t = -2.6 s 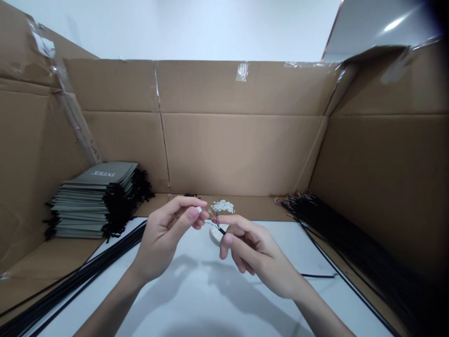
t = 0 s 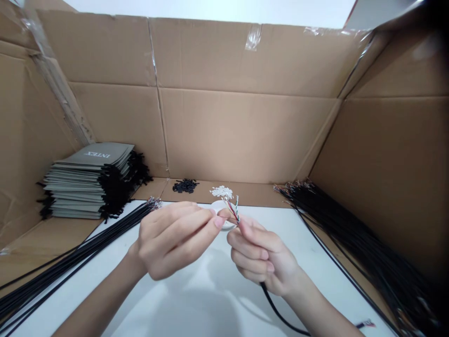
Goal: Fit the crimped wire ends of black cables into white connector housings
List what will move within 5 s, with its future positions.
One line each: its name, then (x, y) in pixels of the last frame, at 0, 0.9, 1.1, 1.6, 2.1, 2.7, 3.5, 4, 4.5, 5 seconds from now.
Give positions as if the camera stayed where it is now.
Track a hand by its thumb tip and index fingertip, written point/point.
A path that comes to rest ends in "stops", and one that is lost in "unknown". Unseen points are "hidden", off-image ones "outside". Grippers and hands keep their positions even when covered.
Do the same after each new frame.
black cable with crimped wires: (238, 221) (251, 248) (252, 249) (251, 249) (251, 248) (250, 244) (244, 210) (242, 211) (245, 240) (242, 246)
white connector housing: (213, 213) (222, 209) (222, 209) (222, 208) (222, 207) (223, 207) (227, 214) (226, 215) (222, 219) (221, 222)
left hand: (209, 226)/(219, 226) (223, 212)/(226, 205) (225, 210)/(224, 208) (224, 211)/(226, 207) (223, 207)/(225, 204) (224, 208)/(228, 206) (230, 212)/(234, 212) (230, 214)/(234, 216) (222, 220)/(225, 197) (221, 224)/(225, 201)
right hand: (237, 221)/(224, 224) (235, 204)/(238, 224) (236, 203)/(239, 224) (234, 204)/(239, 226) (235, 207)/(242, 226) (235, 208)/(242, 225) (232, 210)/(238, 223) (230, 212)/(240, 224) (234, 208)/(235, 210) (231, 204)/(229, 218)

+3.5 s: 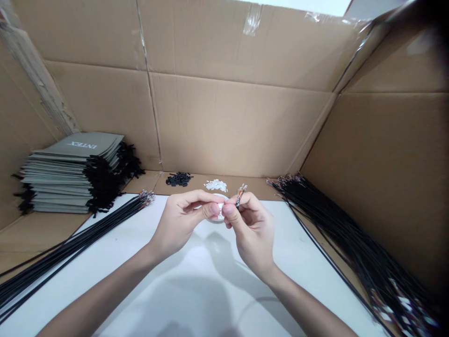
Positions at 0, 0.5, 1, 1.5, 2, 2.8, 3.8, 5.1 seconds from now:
black cable with crimped wires: (237, 203) (235, 203) (237, 233) (234, 238) (233, 239) (233, 240) (236, 244) (240, 250)
white connector housing: (220, 207) (219, 208) (215, 212) (213, 215) (210, 218) (211, 219) (212, 220) (212, 209)
left hand: (223, 205)/(227, 205) (223, 207)/(227, 209) (215, 213)/(218, 190) (214, 217)/(218, 194) (209, 219)/(218, 195) (207, 221)/(218, 197) (211, 219)/(218, 197) (213, 210)/(215, 212)
right hand: (225, 203)/(231, 216) (223, 205)/(233, 217) (227, 201)/(228, 203) (224, 197)/(222, 211) (220, 201)/(219, 213) (221, 201)/(218, 217) (224, 199)/(219, 217) (222, 203)/(223, 208)

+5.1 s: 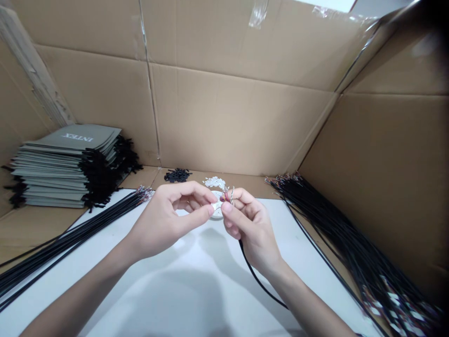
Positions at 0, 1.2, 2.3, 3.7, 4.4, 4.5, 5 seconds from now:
black cable with crimped wires: (242, 247) (235, 199) (234, 234) (223, 196) (236, 233) stops
left hand: (215, 207)/(217, 209) (217, 203)/(216, 200) (208, 211)/(222, 191) (208, 208)/(221, 204) (203, 203)/(217, 208) (202, 203)/(216, 211) (206, 205)/(221, 209)
right hand: (224, 200)/(225, 205) (227, 200)/(231, 213) (217, 201)/(220, 215) (218, 200)/(219, 211) (220, 196)/(214, 205) (218, 199)/(216, 206) (223, 193)/(223, 203)

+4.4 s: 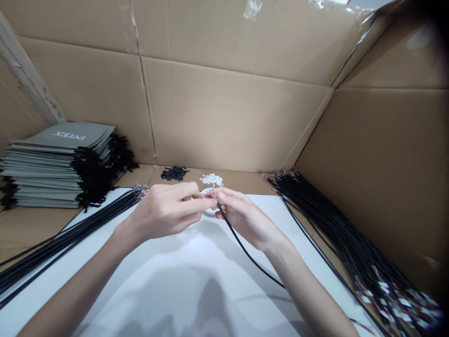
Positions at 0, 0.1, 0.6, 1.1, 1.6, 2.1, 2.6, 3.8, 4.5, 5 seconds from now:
black cable with crimped wires: (232, 229) (232, 230) (235, 228) (233, 229) (233, 234) (233, 234) (236, 239) (230, 238) (235, 230) (236, 228)
left hand: (198, 201)/(212, 206) (197, 201)/(211, 208) (201, 202)/(216, 206) (201, 204)/(217, 207) (202, 211)/(223, 217) (206, 208)/(219, 208) (215, 209)/(210, 194) (212, 209)/(213, 203) (208, 201)/(216, 206) (207, 207)/(217, 191)
right hand: (214, 193)/(210, 202) (213, 196)/(211, 203) (218, 190)/(218, 200) (218, 197)/(218, 189) (224, 209)/(222, 207) (222, 212)/(226, 207) (225, 214)/(226, 221) (216, 213)/(219, 212) (221, 202)/(219, 197) (216, 208)/(220, 194)

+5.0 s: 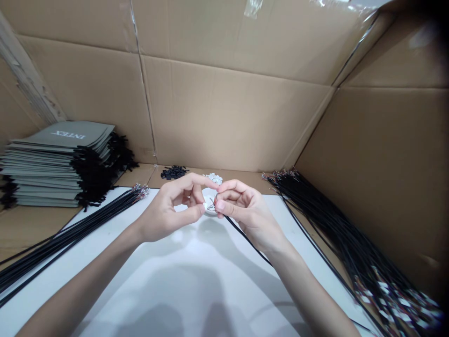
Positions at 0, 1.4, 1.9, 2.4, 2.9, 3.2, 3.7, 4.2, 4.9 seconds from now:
black cable with crimped wires: (236, 227) (241, 238) (231, 228) (225, 226) (231, 228) stops
left hand: (206, 207)/(216, 191) (209, 204)/(214, 193) (207, 203)/(209, 194) (205, 195)/(214, 200) (213, 207)/(208, 198) (215, 203)/(209, 196) (211, 213)/(214, 201) (212, 217)/(219, 203) (212, 211)/(214, 204)
right hand: (216, 208)/(219, 193) (208, 210)/(216, 203) (213, 198)/(212, 204) (211, 201)/(208, 212) (212, 201)/(215, 205) (213, 199)/(219, 201) (212, 208)/(223, 209) (213, 208)/(224, 210) (214, 203)/(224, 207)

